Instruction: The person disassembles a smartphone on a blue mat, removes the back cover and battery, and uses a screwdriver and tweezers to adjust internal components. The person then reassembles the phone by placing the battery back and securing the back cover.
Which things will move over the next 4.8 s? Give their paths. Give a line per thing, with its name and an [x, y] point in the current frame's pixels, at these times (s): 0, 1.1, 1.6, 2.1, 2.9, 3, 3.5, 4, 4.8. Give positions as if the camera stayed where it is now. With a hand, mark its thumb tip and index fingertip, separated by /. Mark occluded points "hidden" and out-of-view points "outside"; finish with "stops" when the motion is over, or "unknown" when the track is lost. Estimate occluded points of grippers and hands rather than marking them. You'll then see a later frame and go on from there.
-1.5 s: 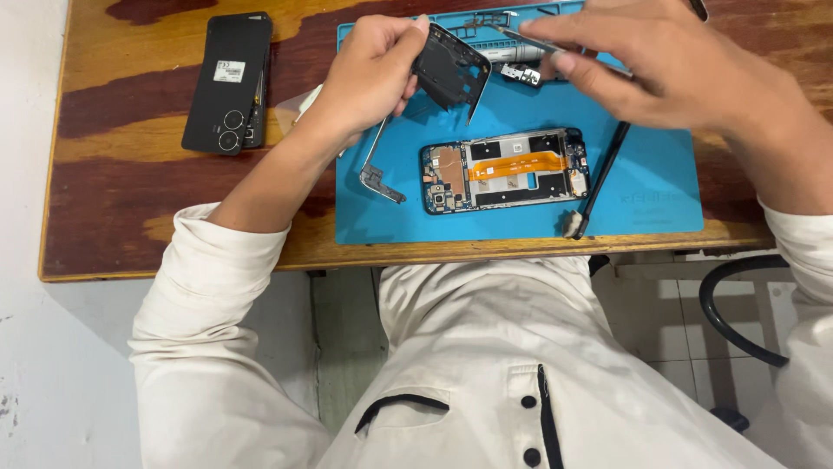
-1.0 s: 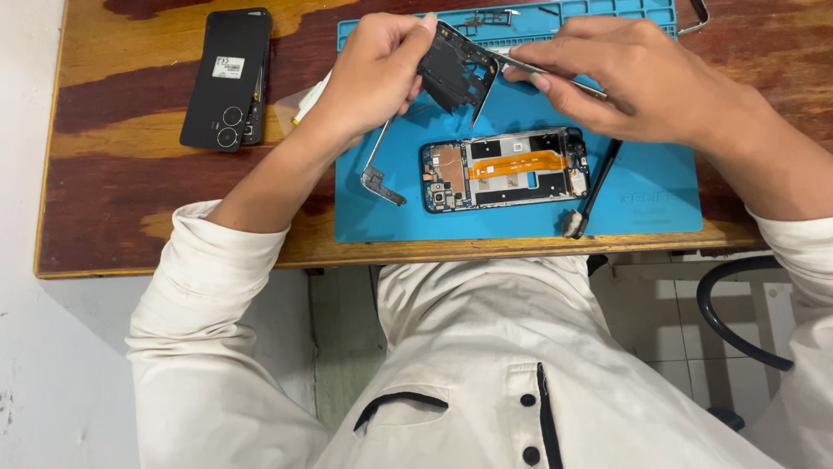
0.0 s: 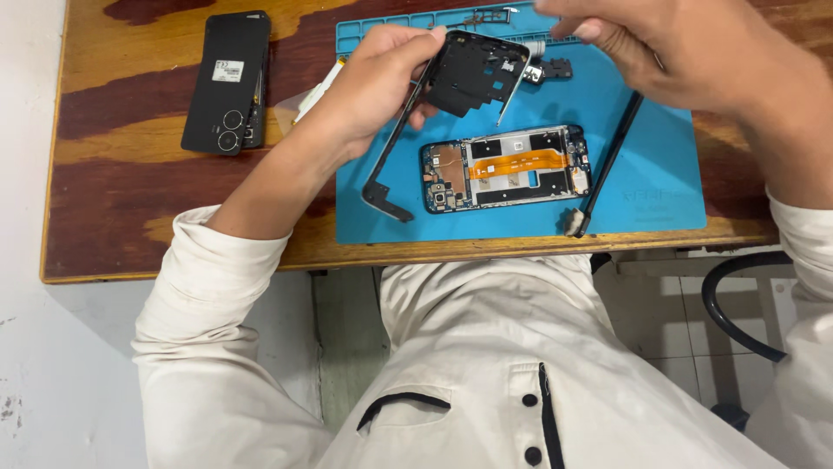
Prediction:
black plastic phone midframe: [466, 76] [469, 79] [471, 94] [457, 87] [447, 97] [446, 97] [451, 98] [411, 25] [414, 57]
flat metal scalpel tool: [651, 55] [655, 53] hidden hidden [612, 46] [611, 46] [626, 37] [605, 49] [575, 33]
black cleaning brush: [608, 162] [581, 108] hidden hidden [535, 86] [536, 84] [531, 63] [514, 63] [516, 91]
left hand: [443, 30]/[453, 76] [445, 34]/[461, 77] [454, 40]/[468, 90] [449, 38]/[438, 90] [442, 45]/[420, 94] [441, 45]/[420, 94] [444, 43]/[422, 94] outside/[385, 8] [400, 27]/[368, 15]
right hand: [585, 36]/[563, 6] [616, 81]/[596, 76] unknown

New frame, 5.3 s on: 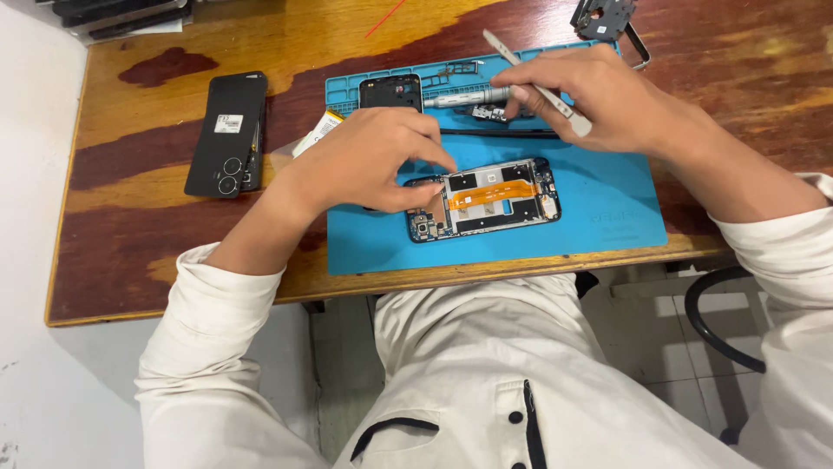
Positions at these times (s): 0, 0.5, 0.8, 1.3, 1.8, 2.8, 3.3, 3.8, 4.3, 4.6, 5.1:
flat metal scalpel tool: [536, 83] [544, 108] [529, 117] [526, 128] [530, 129] [534, 144] [533, 137] [537, 132] [539, 126] stops
left hand: [432, 191]/[449, 168] [439, 179]/[445, 168] [444, 176]/[443, 171] [443, 198]/[449, 168] [448, 234]/[441, 188] [440, 217]/[442, 182] [440, 218]/[442, 183] [440, 215]/[443, 180] [444, 218]/[450, 178] stops
right hand: [517, 98]/[497, 81] [507, 126]/[485, 108] [502, 138]/[487, 123] [504, 145]/[485, 125] [506, 144]/[488, 127] [513, 158]/[490, 155] [511, 148]/[489, 154] [516, 145]/[489, 152] [518, 138]/[493, 148] [519, 131]/[497, 142] [526, 135]/[497, 145]

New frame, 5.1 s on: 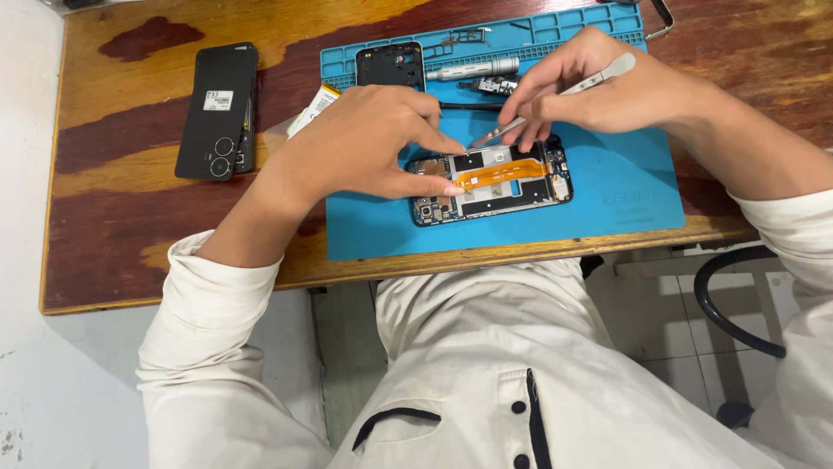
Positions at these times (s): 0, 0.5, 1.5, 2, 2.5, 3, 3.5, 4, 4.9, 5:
flat metal scalpel tool: [554, 99] [557, 103] [588, 89] [588, 87] [589, 86] [599, 83] [602, 80] [611, 76] [621, 73] [620, 72]
left hand: [451, 197]/[460, 157] [451, 198]/[458, 156] [454, 202]/[475, 152] stops
right hand: [537, 109]/[505, 120] [541, 119]/[506, 123] [574, 109]/[533, 113] [572, 100]/[537, 111] [574, 101]/[538, 109] [580, 107]/[547, 112] [581, 96]/[550, 108] [588, 97]/[556, 105] [593, 96]/[562, 104] [595, 96]/[563, 104]

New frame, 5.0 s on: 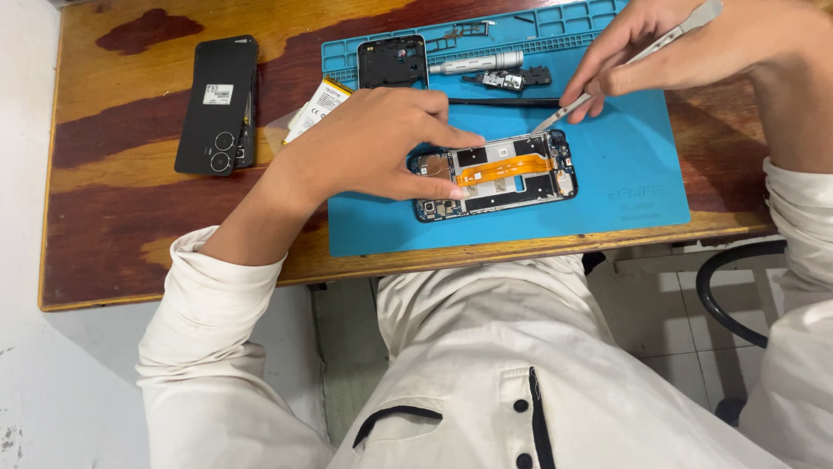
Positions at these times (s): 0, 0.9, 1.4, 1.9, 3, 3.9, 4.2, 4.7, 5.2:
flat metal scalpel tool: [627, 65] [639, 53] [643, 62] [642, 63] [638, 65] [625, 72] [624, 72] [625, 81] [588, 119]
left hand: [456, 200]/[479, 143] [455, 200]/[478, 144] [455, 200]/[478, 145] [470, 208]/[499, 140] [516, 214]/[540, 138] [518, 211]/[542, 136] [517, 211]/[540, 136] [517, 210]/[540, 136] [516, 212]/[528, 136]
right hand: [601, 89]/[568, 97] [576, 102]/[584, 90] [587, 114]/[559, 115] [574, 115]/[553, 120] [576, 123]/[563, 122] [582, 105]/[567, 111] [578, 107]/[568, 119] [567, 126]/[571, 124] [530, 140]/[572, 129]

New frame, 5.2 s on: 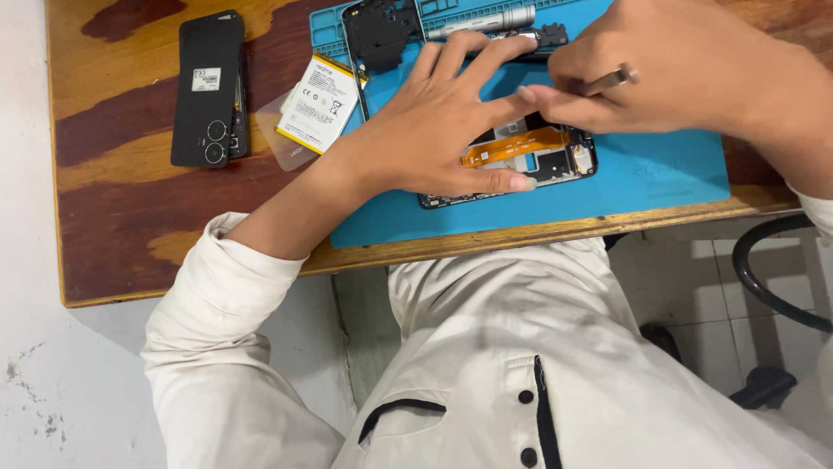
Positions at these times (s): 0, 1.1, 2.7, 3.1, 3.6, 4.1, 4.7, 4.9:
flat metal scalpel tool: [607, 82] [572, 37] hidden [559, 21] [546, 73] [551, 70] [578, 60] [587, 54]
left hand: [525, 189]/[539, 104] [530, 195]/[554, 110] [520, 195]/[520, 132] [504, 196]/[493, 127] [511, 185]/[512, 116] [514, 190]/[515, 115] [530, 200]/[552, 113] [553, 207]/[578, 115]
right hand: [540, 110]/[589, 94] [542, 57]/[587, 75] unknown

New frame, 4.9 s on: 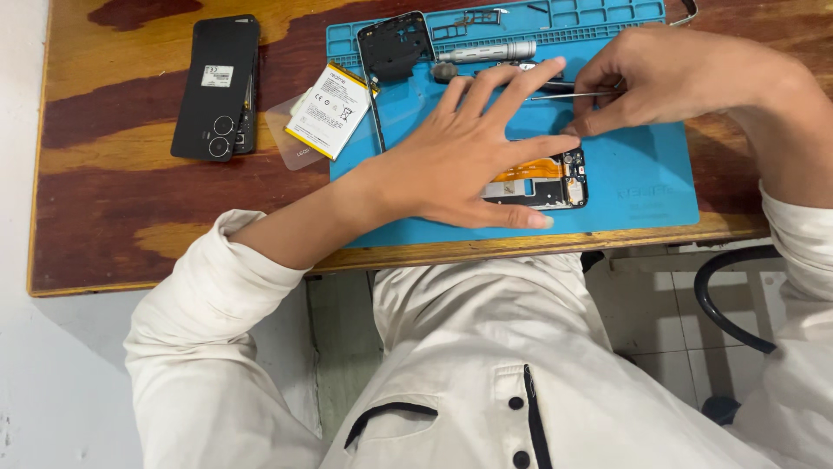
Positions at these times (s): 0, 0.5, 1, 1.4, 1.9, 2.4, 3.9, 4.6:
flat metal scalpel tool: [573, 95] [577, 96] [577, 101] [609, 73] [588, 67] stops
left hand: [541, 227]/[566, 147] [538, 258]/[559, 154] stops
right hand: [575, 137]/[591, 120] [572, 135]/[591, 124] [569, 136]/[592, 122] [576, 48]/[580, 78] [574, 91]/[570, 45] [564, 93]/[590, 66] [568, 85]/[596, 81] [568, 82]/[592, 85]

